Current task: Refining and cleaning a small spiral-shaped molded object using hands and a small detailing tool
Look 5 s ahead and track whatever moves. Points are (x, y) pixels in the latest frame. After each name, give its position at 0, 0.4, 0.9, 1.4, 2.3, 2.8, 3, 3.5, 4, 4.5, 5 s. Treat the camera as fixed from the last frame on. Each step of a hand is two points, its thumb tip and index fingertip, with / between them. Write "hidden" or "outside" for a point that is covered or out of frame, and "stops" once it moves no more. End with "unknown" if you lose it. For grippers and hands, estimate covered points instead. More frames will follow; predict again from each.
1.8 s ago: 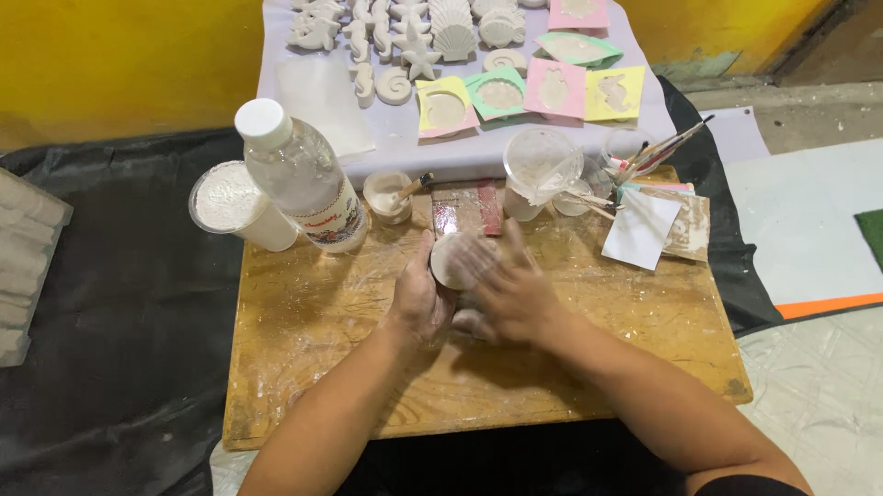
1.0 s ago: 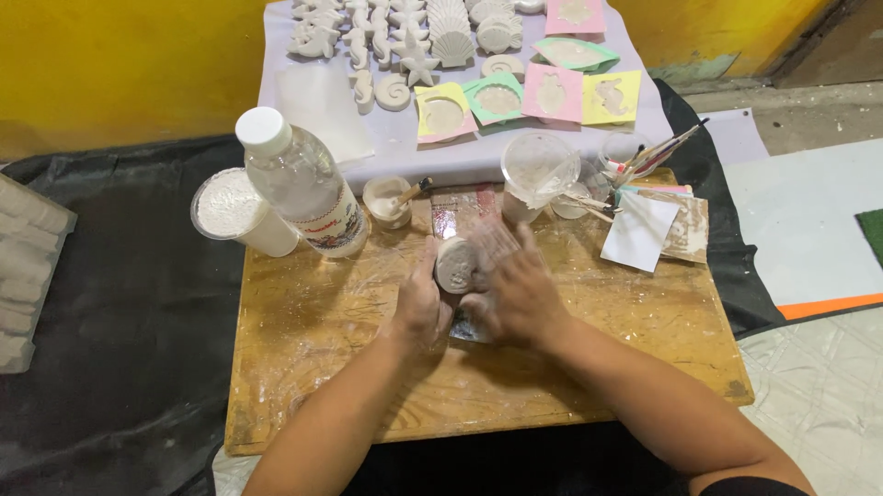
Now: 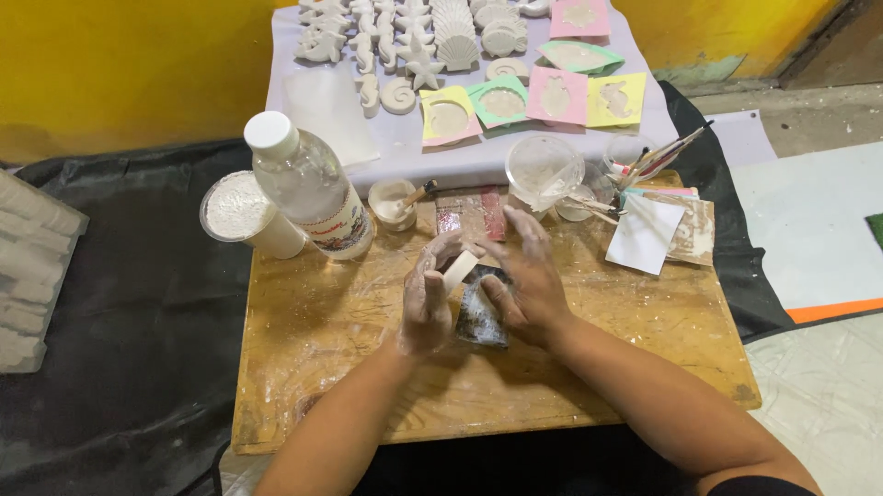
white spiral plaster shell: (459, 269) (474, 277) (477, 269) (482, 267) (453, 250) (451, 250) (449, 249) (462, 253) (448, 248) (460, 243) (458, 245)
left hand: (419, 273)/(458, 233) (461, 263)/(473, 223) (459, 254)/(475, 234) (443, 246)/(480, 247) (421, 252)/(463, 224) (427, 251)/(458, 221) (416, 247)/(458, 220) (424, 241)/(479, 249) (428, 240)/(464, 227) (430, 245)/(451, 221) (428, 244)/(458, 218)
right hand: (489, 275)/(487, 240) (464, 292)/(463, 262) (472, 285)/(478, 261) (486, 279)/(487, 256) (451, 306)/(469, 242) (455, 304)/(458, 248) (467, 283)/(471, 234) (482, 263)/(481, 243) (456, 297)/(455, 260) (452, 317)/(450, 267) (467, 286)/(479, 229)

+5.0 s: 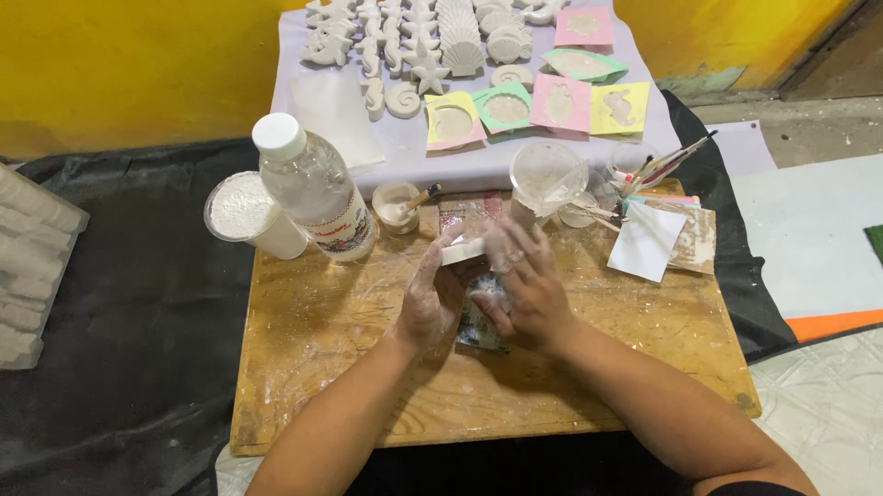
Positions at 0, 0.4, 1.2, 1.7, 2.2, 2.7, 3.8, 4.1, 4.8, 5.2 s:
left hand: (434, 249)/(463, 223) (433, 248)/(470, 228) (426, 240)/(457, 224) (437, 247)/(489, 245) (408, 237)/(469, 227) (436, 245)/(493, 242) (423, 239)/(474, 234) (426, 236)/(475, 229) (424, 239)/(470, 230) (425, 239)/(477, 231)
right hand: (471, 292)/(485, 235) (481, 277)/(489, 238) (471, 279)/(473, 247) (483, 264)/(478, 247) (469, 285)/(477, 236) (481, 267)/(471, 254) (511, 285)/(510, 239) (468, 293)/(463, 253) (473, 314)/(457, 277) (541, 243)/(541, 247)

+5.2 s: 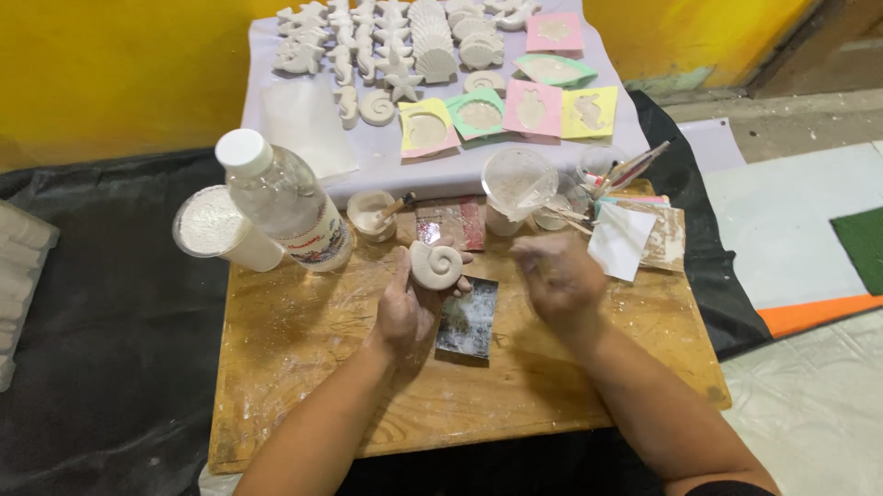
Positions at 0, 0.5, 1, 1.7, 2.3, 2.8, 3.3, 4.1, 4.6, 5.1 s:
white spiral plaster shell: (436, 265) (442, 269) (448, 277) (458, 276) (441, 267) (431, 270) stops
thin blue paintbrush: (643, 164) (643, 164) (652, 169) (683, 140) (522, 141) (546, 226) (533, 293) (522, 318) (525, 300) (520, 291)
left hand: (400, 249)/(452, 239) (407, 251)/(461, 246) (411, 258)/(463, 252) (424, 255)/(478, 255) (400, 251)/(459, 237) (390, 254)/(448, 241) (394, 256)/(446, 245) (397, 252)/(456, 250) stops
right hand: (512, 251)/(513, 255) (659, 175)/(670, 166) (679, 159)/(680, 144) (721, 83)/(717, 76) (531, 223)/(557, 241) (481, 263)/(475, 253) (450, 284)/(455, 275) (434, 299)/(438, 299) (447, 281)/(449, 282) (452, 276)/(461, 283)

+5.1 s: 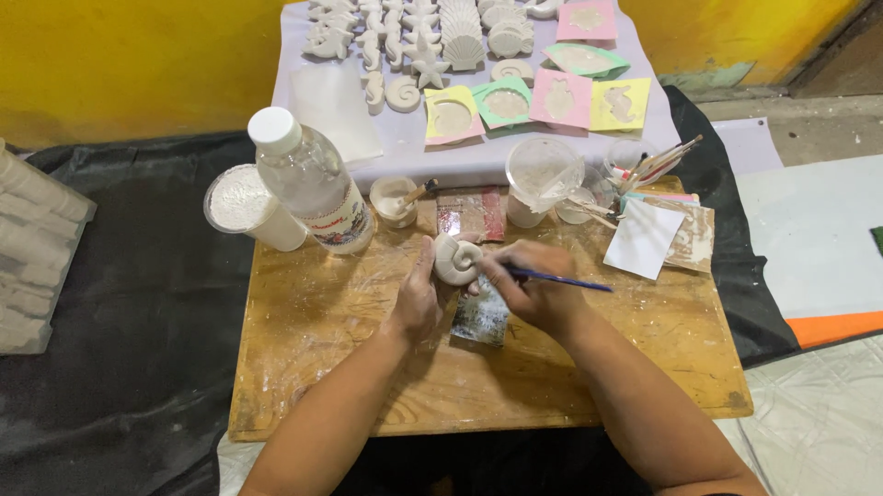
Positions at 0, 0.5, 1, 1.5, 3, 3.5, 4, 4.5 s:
thin blue paintbrush: (546, 277) (546, 292) (546, 276) (541, 270) (551, 281) (539, 288) stops
left hand: (423, 238)/(477, 238) (421, 235)/(476, 234) (421, 238)/(474, 234) (422, 239)/(472, 233) (427, 242)/(470, 232) (425, 242)/(474, 230) (419, 242)/(465, 228) (413, 240)/(459, 220)
right hand: (477, 260)/(486, 267) (473, 266)/(476, 268) (483, 258)/(486, 264) (486, 250)/(491, 259) (475, 263)/(475, 268) (465, 270)/(469, 276) stops

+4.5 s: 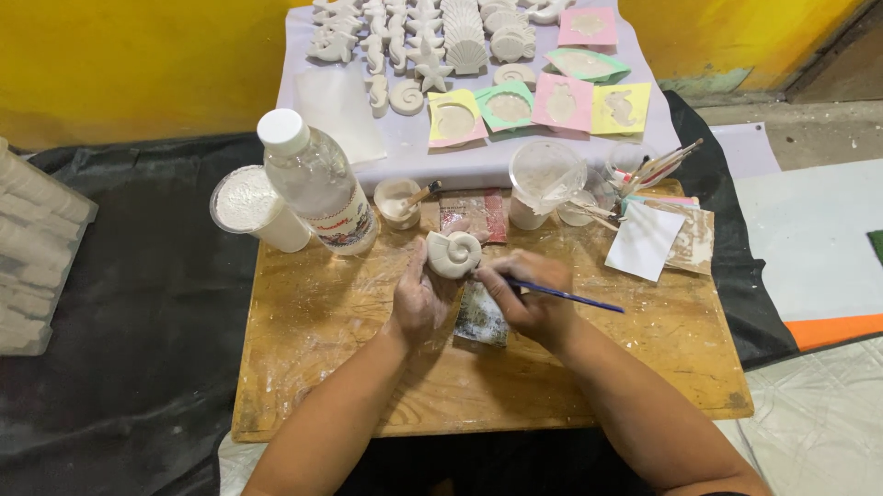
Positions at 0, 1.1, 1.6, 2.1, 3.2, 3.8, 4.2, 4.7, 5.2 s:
white spiral plaster shell: (453, 254) (468, 259) (469, 262) (469, 262) (469, 261) stops
thin blue paintbrush: (550, 292) (550, 312) (545, 299) (553, 301) (548, 296) (576, 288) (559, 297) (566, 295) (550, 303)
left hand: (420, 240)/(465, 221) (440, 247)/(476, 221) (438, 251)/(477, 229) (438, 249)/(482, 230) (436, 246)/(482, 231) (425, 241)/(477, 228) (424, 241)/(474, 227) (429, 240)/(476, 224) (442, 251)/(474, 229)
right hand: (476, 269)/(481, 278) (476, 276)/(470, 271) (480, 273)/(475, 268) (474, 279)/(472, 277) (471, 284)/(468, 284) (503, 251)/(502, 255) (483, 278)/(480, 286) (489, 270)/(486, 275) (471, 287)/(467, 282)

